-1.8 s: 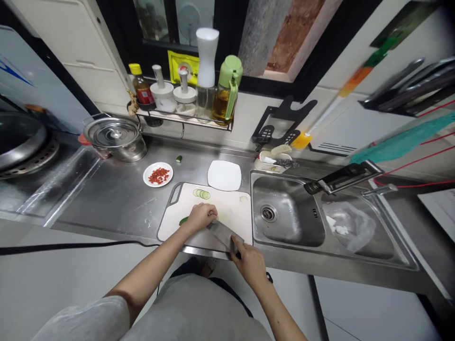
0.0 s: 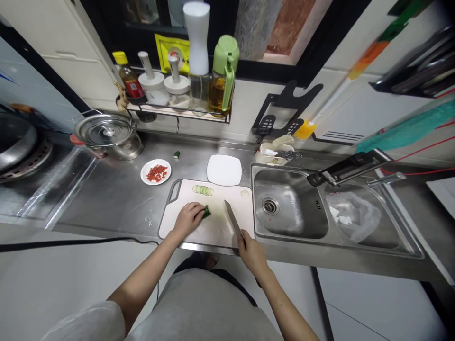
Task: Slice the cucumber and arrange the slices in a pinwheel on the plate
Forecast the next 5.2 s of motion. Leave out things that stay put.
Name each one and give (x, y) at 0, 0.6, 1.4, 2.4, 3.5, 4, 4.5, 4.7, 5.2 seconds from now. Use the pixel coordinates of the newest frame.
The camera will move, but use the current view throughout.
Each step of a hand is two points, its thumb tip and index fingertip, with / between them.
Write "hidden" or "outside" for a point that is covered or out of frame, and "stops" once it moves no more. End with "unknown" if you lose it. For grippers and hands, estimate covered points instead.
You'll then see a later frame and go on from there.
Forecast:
kitchen knife with black handle: (235, 224) (218, 222) (215, 222) (213, 217) (214, 218) (214, 217) (218, 220) (226, 218) (230, 228)
left hand: (203, 212)/(207, 209) (203, 213)/(207, 210) (203, 212)/(206, 210) (203, 213)/(207, 210) (203, 213)/(208, 209) (203, 212)/(208, 208) (204, 213)/(207, 209) (204, 205)/(205, 198) (217, 211)/(217, 212)
right hand: (241, 237)/(240, 232) (226, 235)/(225, 235) (224, 240)/(222, 236) (221, 235)/(218, 234) (221, 233)/(217, 231) (220, 232)/(217, 231) (223, 230)/(223, 228) (229, 231)/(232, 222) (236, 241)/(238, 226)

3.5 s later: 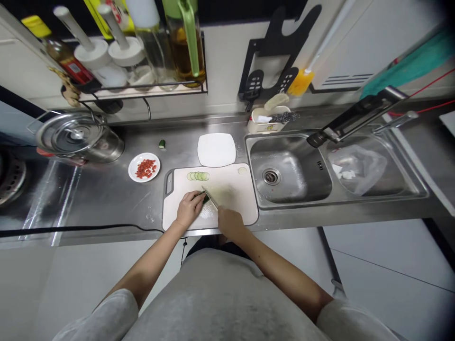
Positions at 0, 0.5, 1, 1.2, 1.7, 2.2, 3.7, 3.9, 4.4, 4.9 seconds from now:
kitchen knife with black handle: (214, 202) (214, 201) (219, 203) (226, 200) (232, 209) (237, 206) (223, 202) (218, 202) (218, 205) (216, 205)
thin cucumber slice: hidden hidden (209, 194) (214, 191) (216, 197) (213, 179) (209, 176) stops
left hand: (202, 199)/(207, 194) (202, 199)/(206, 194) (202, 199)/(206, 194) (201, 191)/(201, 184) (215, 195)/(216, 195) (210, 178)/(211, 179) (204, 198)/(207, 194) (205, 198)/(207, 195) stops
right hand: (224, 215)/(220, 214) (223, 214)/(220, 213) (226, 212)/(226, 209) (232, 212)/(234, 201) (240, 220)/(240, 205) (248, 220)/(248, 208) (231, 212)/(231, 211) (229, 214)/(229, 211) (227, 218)/(226, 216) (227, 221)/(225, 219)

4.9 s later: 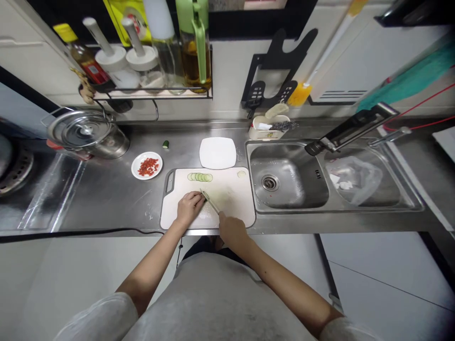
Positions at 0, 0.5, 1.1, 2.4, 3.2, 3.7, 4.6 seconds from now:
kitchen knife with black handle: (214, 206) (212, 204) (212, 203) (212, 202) (220, 199) (226, 207) (234, 207)
thin cucumber slice: hidden hidden hidden hidden (212, 191) (215, 196) (212, 179)
left hand: (203, 198)/(204, 198) (203, 198)/(204, 199) (204, 198)/(205, 198) (204, 198)/(206, 197) (198, 191)/(198, 186) (212, 193)/(214, 192) (208, 177)/(210, 176)
right hand: (224, 222)/(222, 220) (223, 222)/(220, 220) (223, 220)/(220, 219) (221, 216)/(217, 213) (227, 213)/(230, 201) (232, 221)/(233, 205) (243, 222)/(244, 210)

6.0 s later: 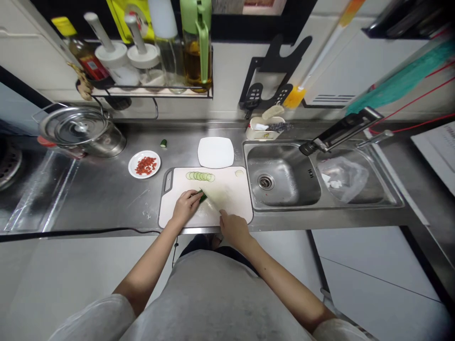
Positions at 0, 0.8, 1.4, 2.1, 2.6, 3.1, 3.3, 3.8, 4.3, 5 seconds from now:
kitchen knife with black handle: (215, 207) (212, 202) (212, 202) (212, 200) (213, 201) (213, 202) (214, 202) (216, 202) (226, 205) (224, 204)
thin cucumber slice: hidden hidden hidden hidden hidden hidden hidden (207, 193) (216, 193) (213, 179)
left hand: (199, 198)/(203, 194) (201, 198)/(204, 195) (202, 198)/(205, 195) (201, 198)/(204, 195) (201, 198)/(204, 195) (201, 199)/(204, 194) (201, 199)/(204, 194) (201, 197)/(202, 193) (216, 191)/(216, 189) (210, 175)/(212, 176)
right hand: (223, 217)/(222, 214) (222, 218)/(219, 216) (220, 216)/(218, 214) (220, 215)/(218, 213) (220, 214)/(218, 212) (219, 214)/(217, 212) (220, 215)/(218, 212) (222, 214)/(223, 212) (229, 217)/(233, 205) (231, 217)/(235, 208)

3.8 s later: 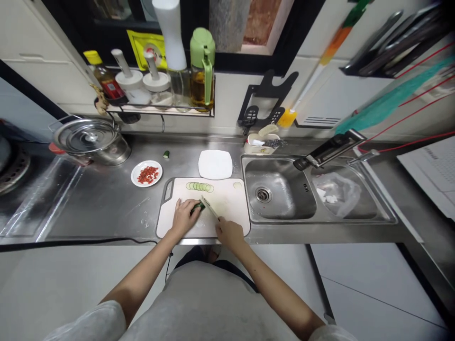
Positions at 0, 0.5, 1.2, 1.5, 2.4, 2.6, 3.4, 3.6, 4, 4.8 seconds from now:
kitchen knife with black handle: (214, 212) (223, 215) (221, 215) (222, 214) (233, 204) stops
large dark green cucumber piece: (197, 207) (198, 208) (199, 209) (199, 209) (197, 207) (197, 207) (196, 207) (183, 199) (167, 184) (169, 183)
thin cucumber slice: (205, 203) (214, 203) (212, 189) stops
left hand: (199, 207)/(200, 203) (214, 202)/(214, 199) (209, 186)/(210, 186) (208, 186)/(210, 188) (196, 200)/(197, 200) (195, 203)/(197, 202) (193, 215)/(196, 200) (182, 206)/(181, 191) (169, 188)/(163, 178) (173, 188)/(165, 178)
right hand: (219, 224)/(220, 222) (226, 227)/(231, 216) (228, 228)/(232, 219) (228, 228)/(232, 219) (234, 217)/(239, 207) (232, 217)/(238, 207) (231, 218)/(233, 209) (224, 220)/(225, 210) (218, 221)/(219, 212) (220, 222)/(221, 215)

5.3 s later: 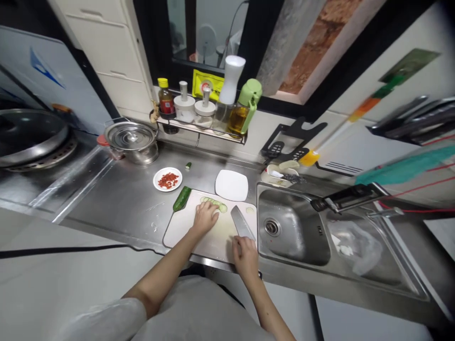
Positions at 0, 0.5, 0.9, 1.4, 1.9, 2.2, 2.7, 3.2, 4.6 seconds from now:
kitchen knife with black handle: (244, 229) (244, 229) (244, 229) (244, 229) (244, 229) (244, 229) (242, 229) (244, 234) (209, 236)
thin cucumber slice: (223, 208) (224, 209) (221, 221) (204, 228) (196, 225) stops
left hand: (217, 213)/(219, 207) (223, 208)/(223, 207) (218, 219)/(218, 218) (199, 227)/(201, 225) (192, 224)/(194, 224) stops
right hand: (235, 241)/(233, 238) (237, 251)/(234, 247) (232, 233)/(231, 229) (209, 224)/(209, 227) (198, 221)/(197, 221) (209, 219)/(211, 219) (239, 243)/(245, 239) (251, 249)/(250, 245) (224, 252)/(218, 248)

